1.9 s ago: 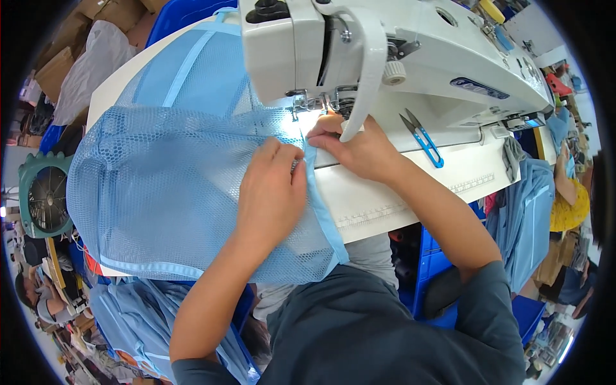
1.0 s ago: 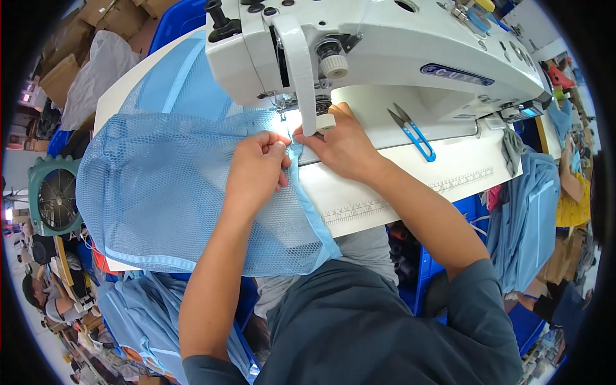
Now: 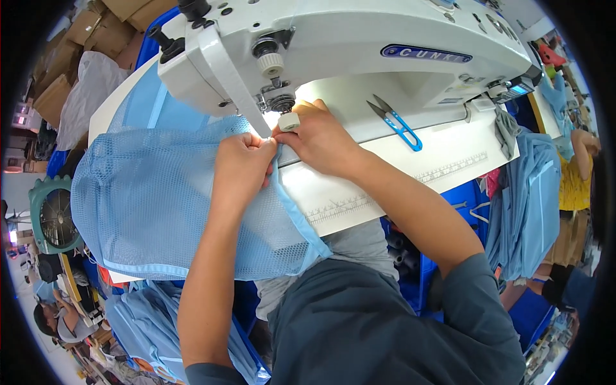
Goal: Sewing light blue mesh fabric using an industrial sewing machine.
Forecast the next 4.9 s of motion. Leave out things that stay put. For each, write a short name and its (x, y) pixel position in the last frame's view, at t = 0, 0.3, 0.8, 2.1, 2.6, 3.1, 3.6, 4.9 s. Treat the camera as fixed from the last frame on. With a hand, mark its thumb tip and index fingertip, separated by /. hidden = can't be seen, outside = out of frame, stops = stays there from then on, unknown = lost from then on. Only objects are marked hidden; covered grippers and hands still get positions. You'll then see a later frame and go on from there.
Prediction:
light blue mesh bag: (173, 183) (174, 182) (175, 181) (175, 172) (173, 173) (173, 173) (170, 175) (187, 145)
left hand: (273, 142)/(270, 156) (271, 142)/(270, 151) (271, 140)/(272, 143) (267, 175)/(271, 146) (266, 175)/(270, 147) (268, 174)/(272, 147) (266, 178)/(268, 149) (260, 155)/(246, 146)
right hand: (279, 136)/(280, 136) (278, 137)/(283, 135) (278, 134)/(292, 138) (284, 140)/(289, 133) (282, 137)/(286, 133) (284, 136)/(291, 133) (281, 144)/(285, 142) (263, 219)/(274, 217)

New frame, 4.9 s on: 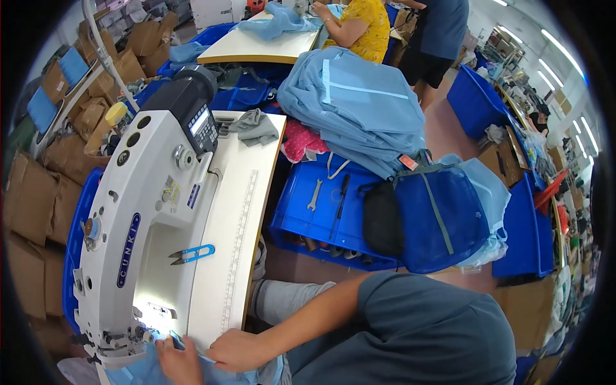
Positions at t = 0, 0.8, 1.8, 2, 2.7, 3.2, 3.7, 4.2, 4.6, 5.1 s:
light blue mesh bag: (149, 372) outside stops
left hand: (179, 340)/(172, 342) (175, 339)/(171, 336) (176, 333)/(174, 334) (175, 333)/(174, 334) (171, 334)/(171, 336) stops
right hand: (219, 365)/(223, 358) (209, 351)/(211, 346) (172, 332)/(179, 324) (170, 332)/(179, 324) (171, 327)/(171, 321) (171, 327)/(172, 321) (175, 328)/(173, 322) (170, 324)/(170, 319) (170, 329)/(171, 324) (167, 325)/(174, 322)

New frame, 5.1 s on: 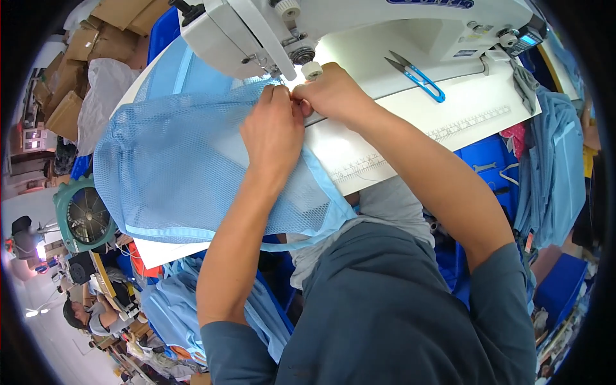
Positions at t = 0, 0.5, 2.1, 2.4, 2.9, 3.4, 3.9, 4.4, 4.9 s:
light blue mesh bag: (191, 154) (194, 152) (193, 154) (194, 165) (201, 163) stops
blue thread snips: (416, 77) (416, 77) (416, 77) (416, 77) (414, 69) (333, 123) (311, 122) (312, 119) (319, 119)
left hand: (293, 103)/(287, 104) (311, 134)/(302, 111) (291, 124)/(294, 106) (285, 111)/(282, 106) (286, 109)/(286, 105) (283, 107)/(283, 105) stops
right hand: (295, 95)/(302, 100) (307, 102)/(315, 99) (314, 135)/(313, 124) (512, 271)/(489, 265) (417, 84)/(419, 69) (336, 137)/(347, 131) (310, 133)/(324, 126) (311, 130)/(324, 124) (316, 130)/(330, 123)

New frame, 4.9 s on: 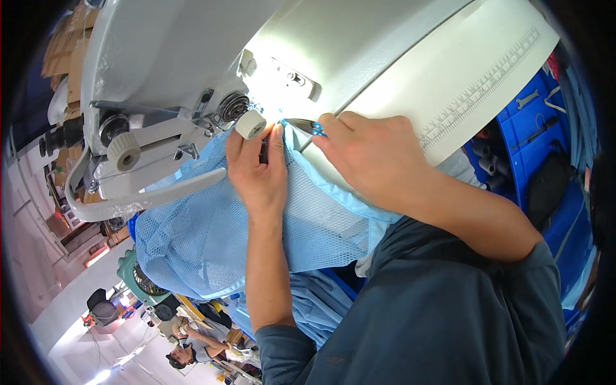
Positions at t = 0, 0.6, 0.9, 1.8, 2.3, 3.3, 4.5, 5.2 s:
blue thread snips: (317, 129) (314, 127) (309, 125) (309, 132) (313, 126) (317, 122) (304, 127) (372, 49)
right hand: (317, 146)/(330, 130) (317, 143)/(326, 127) (311, 140)/(319, 128) (313, 145)/(319, 129) (317, 142)/(326, 128) (317, 138)/(330, 127) (312, 142)/(323, 133) (371, 61)/(375, 38)

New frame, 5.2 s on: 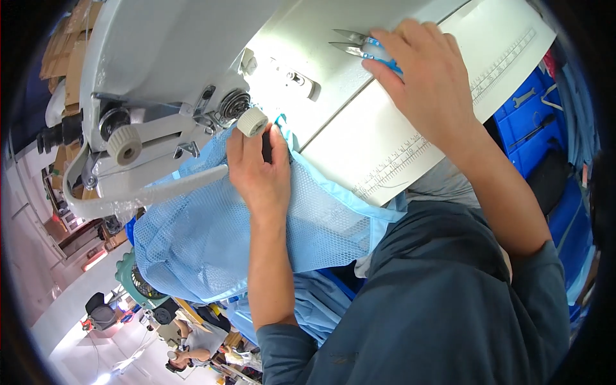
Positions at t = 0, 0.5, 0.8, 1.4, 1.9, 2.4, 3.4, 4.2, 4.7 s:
light blue mesh bag: (221, 226) (218, 224) (215, 215) (217, 213) (217, 207) (215, 205) (222, 203) stops
blue thread snips: (370, 50) (393, 32) stops
left hand: (272, 130)/(267, 127) (275, 130)/(270, 125) (277, 126)/(270, 124) (278, 128)/(271, 126) (283, 128)/(279, 124) (282, 130)/(279, 123) (310, 156)/(284, 131) (304, 157)/(278, 128) (306, 157)/(276, 131)
right hand: (369, 62)/(373, 39) (303, 112)/(299, 105) (292, 116)/(295, 111) (284, 116)/(299, 123) (306, 130)/(309, 119) (305, 131)/(306, 124) (295, 114)/(290, 110) (287, 112)/(299, 89) (287, 114)/(295, 110)

